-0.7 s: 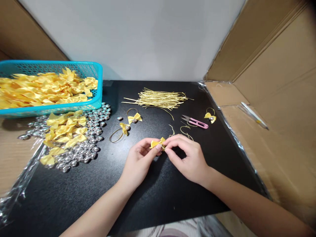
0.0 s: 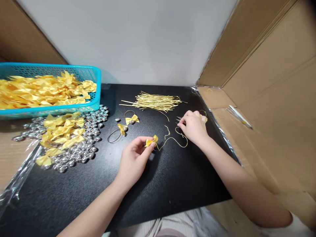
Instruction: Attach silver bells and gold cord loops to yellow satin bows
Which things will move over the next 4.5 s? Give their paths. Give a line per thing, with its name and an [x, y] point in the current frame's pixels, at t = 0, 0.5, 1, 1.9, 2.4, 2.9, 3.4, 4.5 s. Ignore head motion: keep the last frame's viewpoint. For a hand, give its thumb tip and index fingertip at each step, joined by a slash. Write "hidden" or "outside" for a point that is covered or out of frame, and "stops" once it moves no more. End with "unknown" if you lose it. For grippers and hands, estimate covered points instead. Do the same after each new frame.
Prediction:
right hand: [179, 123]/[180, 127] [178, 122]/[179, 124] [177, 123]/[179, 125] [179, 126]/[177, 127] [191, 130]/[192, 133] [181, 122]/[183, 126] [182, 122]/[182, 126] [189, 124]/[189, 130]

